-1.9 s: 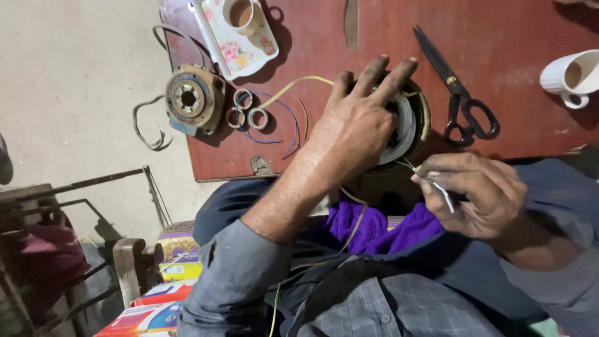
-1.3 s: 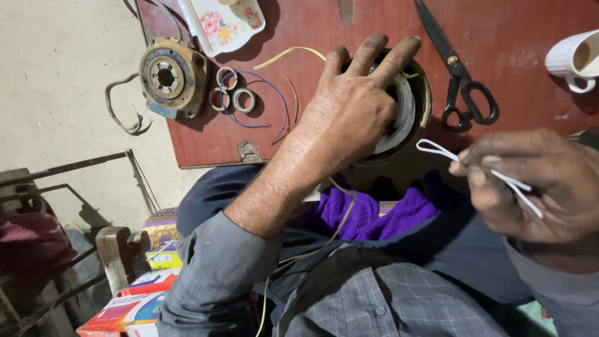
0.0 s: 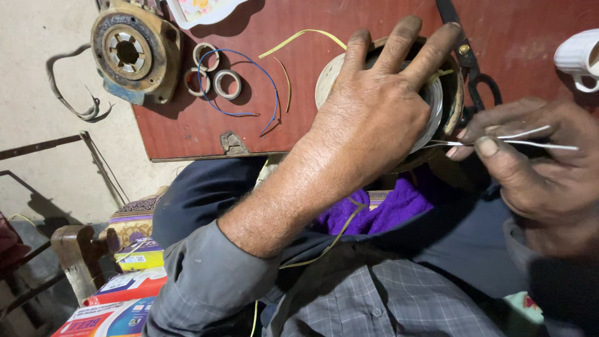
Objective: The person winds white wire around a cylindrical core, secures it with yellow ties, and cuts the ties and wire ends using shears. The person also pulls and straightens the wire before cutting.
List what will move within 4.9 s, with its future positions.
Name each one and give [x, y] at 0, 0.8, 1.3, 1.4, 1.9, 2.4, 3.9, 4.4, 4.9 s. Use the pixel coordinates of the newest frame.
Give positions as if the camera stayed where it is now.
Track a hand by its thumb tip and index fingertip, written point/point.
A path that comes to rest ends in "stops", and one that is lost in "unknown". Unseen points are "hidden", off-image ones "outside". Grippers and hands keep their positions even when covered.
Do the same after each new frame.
white bent wire loop: [496, 140] [494, 115] [492, 112] [490, 114] [458, 153] [480, 129] hidden [436, 138] [439, 136]
long yellow tie strip: [358, 206] [360, 204] [365, 199] [326, 202] [366, 198] [377, 201] [365, 190] [313, 203] [310, 208]
left hand: [414, 120]/[405, 107] [412, 111]/[402, 103] [412, 105]/[401, 95] [415, 108]/[402, 100] [422, 109]/[405, 97] [390, 107]/[397, 87] [395, 104]/[395, 91] [415, 101]/[402, 93] [420, 104]/[403, 96]
right hand: [486, 140]/[490, 138] [484, 119]/[482, 112] [490, 116]/[482, 110] [487, 118]/[478, 115] [444, 170]/[448, 154] [461, 145]/[457, 138] [490, 166]/[487, 148] [466, 141]/[460, 120] [461, 151]/[462, 129]

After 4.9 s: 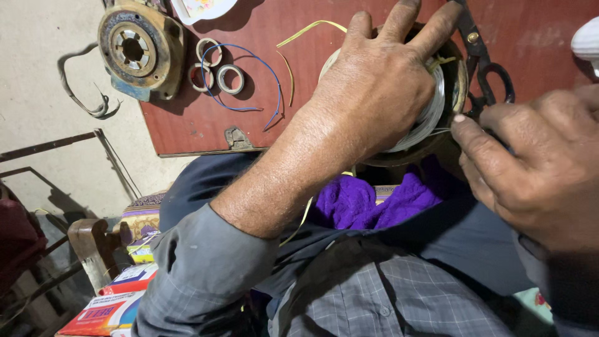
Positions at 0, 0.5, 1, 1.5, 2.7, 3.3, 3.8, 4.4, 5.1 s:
white bent wire loop: [440, 132] [440, 133] hidden hidden [529, 34] [412, 146] [544, 86] [400, 153] [401, 152]
long yellow tie strip: [308, 208] [306, 209] [308, 209] [381, 204] [388, 191] stops
cylindrical motor housing with white wire coil: [416, 101] [418, 99] [419, 101] [428, 101] [401, 91] [389, 91] stops
left hand: [420, 98]/[402, 89] [420, 98]/[402, 93] [421, 102]/[405, 92] [417, 113]/[411, 94] [386, 111]/[400, 79] [289, 160]/[284, 146] [332, 168]/[335, 149] [309, 170]/[313, 153] [311, 177]/[319, 159]
right hand: [465, 148]/[465, 125] [464, 152]/[459, 129] [465, 157]/[447, 134] [474, 147]/[450, 127] [453, 145]/[421, 131] [440, 143]/[422, 129] [447, 171]/[415, 152] [438, 170]/[414, 143] [427, 175]/[422, 151]

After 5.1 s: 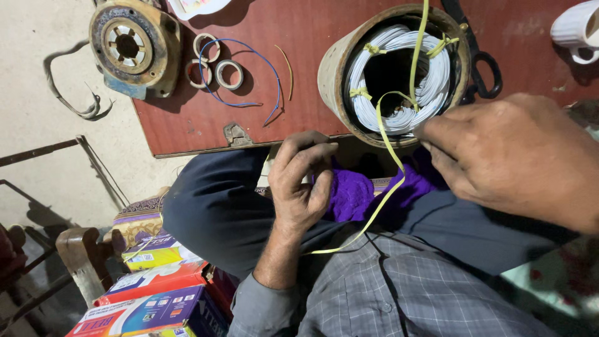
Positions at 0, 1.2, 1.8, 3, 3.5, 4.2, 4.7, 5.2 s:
white bent wire loop: [408, 137] [460, 105] [447, 108] [441, 121] [448, 128] [464, 42] [501, 46] [501, 46]
long yellow tie strip: [401, 170] [401, 170] [401, 170] [401, 170] [401, 170] [401, 170] [382, 159] [376, 152]
left hand: [322, 167]/[330, 147] [330, 169]/[337, 150] [447, 185]/[427, 119] [440, 183]/[425, 124] [432, 189]/[429, 134] [412, 117]/[418, 89] [408, 90]/[406, 52] [424, 94]/[427, 61]
right hand: [435, 156]/[429, 134] [493, 108]/[478, 87] [481, 114]/[454, 89] [464, 126]/[449, 104] [471, 126]/[453, 116] [456, 34]/[464, 17] [431, 139]/[426, 113] [439, 128]/[434, 114]

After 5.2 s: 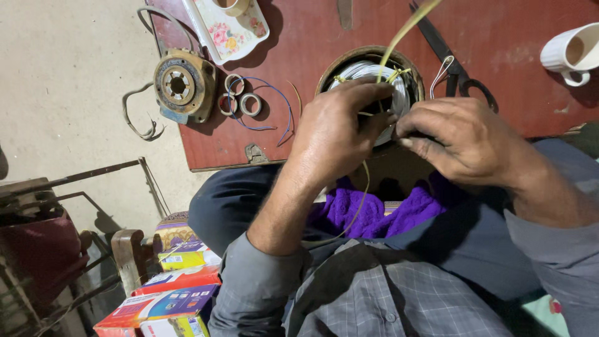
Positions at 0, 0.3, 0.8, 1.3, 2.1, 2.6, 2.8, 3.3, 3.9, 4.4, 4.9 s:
long yellow tie strip: [365, 168] [349, 162] [372, 140] [401, 135] [392, 150] [393, 136] [400, 136] [351, 149] [377, 173] [366, 129] [349, 170]
left hand: [387, 115]/[387, 89] [373, 118]/[379, 98] [348, 154]/[337, 128] [355, 136]/[356, 128] [372, 164]/[380, 145] [358, 140]/[345, 105] [346, 143]/[331, 108] [306, 196]/[285, 175] [310, 289]/[335, 274] [341, 133]/[355, 107] [350, 158]/[374, 150]
right hand: [410, 145]/[405, 133] [410, 149]/[411, 139] [411, 163]/[410, 141] [397, 144]/[400, 131] [393, 169]/[391, 154] [420, 167]/[426, 163] [454, 174]/[432, 161] [427, 146]/[412, 140] [441, 134]/[427, 128] [451, 111]/[436, 116] [440, 118]/[424, 117]

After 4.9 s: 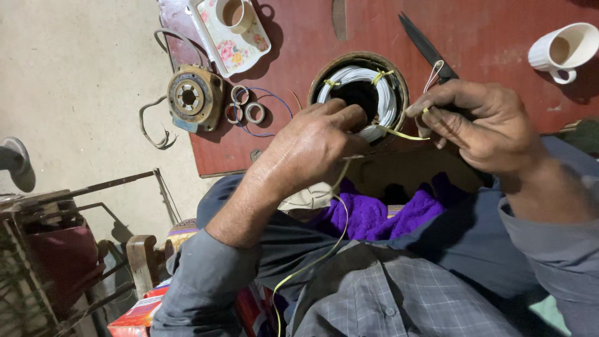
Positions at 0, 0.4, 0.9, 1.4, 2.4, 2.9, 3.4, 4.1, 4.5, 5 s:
long yellow tie strip: [346, 168] [373, 159] [326, 154] [347, 165] [395, 207] [448, 199] [431, 189] [419, 178] [418, 178] [396, 175]
left hand: [347, 157]/[370, 148] [365, 130]/[398, 113] [339, 111]/[338, 130] [355, 147]/[357, 160] [415, 192]/[418, 200] [425, 193]/[444, 170] [407, 158]/[400, 132] [400, 180]/[406, 161] [399, 175]/[407, 160] [392, 192]/[393, 185]
right hand: [430, 116]/[415, 115] [433, 128]/[412, 127] [433, 143]/[415, 134] [417, 122]/[405, 105] [356, 103]/[328, 100] [363, 104]/[352, 77] [403, 156]/[392, 109] [427, 161]/[404, 144] [411, 156]/[378, 138] [413, 171]/[394, 158]

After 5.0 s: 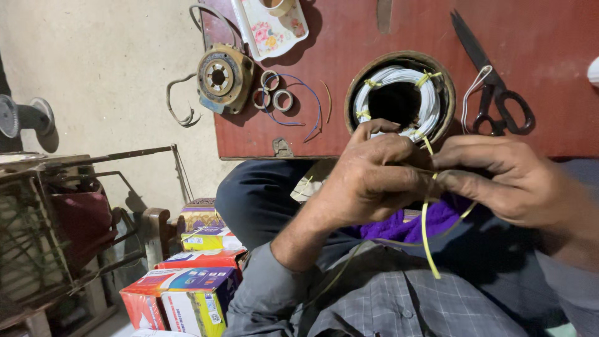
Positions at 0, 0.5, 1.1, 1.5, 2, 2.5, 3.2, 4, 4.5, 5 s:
long yellow tie strip: [431, 183] [468, 173] [446, 169] [436, 159] [467, 148] [490, 155] [510, 193] [471, 159] [493, 171] [441, 203]
left hand: [426, 200]/[430, 193] [434, 172]/[439, 145] [449, 191]/[454, 123] [419, 161]/[431, 132] [405, 157]/[429, 130] [362, 125]/[378, 106] [431, 123]/[429, 130] [388, 141]/[408, 120] [413, 122]/[417, 100] [429, 181]/[434, 164]
right hand: [448, 180]/[428, 164] [443, 162]/[456, 149] [439, 154]/[444, 138] [448, 151]/[446, 146] [472, 162]/[484, 139] [501, 175]/[516, 165] [579, 147]/[530, 179] [533, 207]/[551, 222] [541, 181]/[516, 181] [485, 224]/[453, 204]

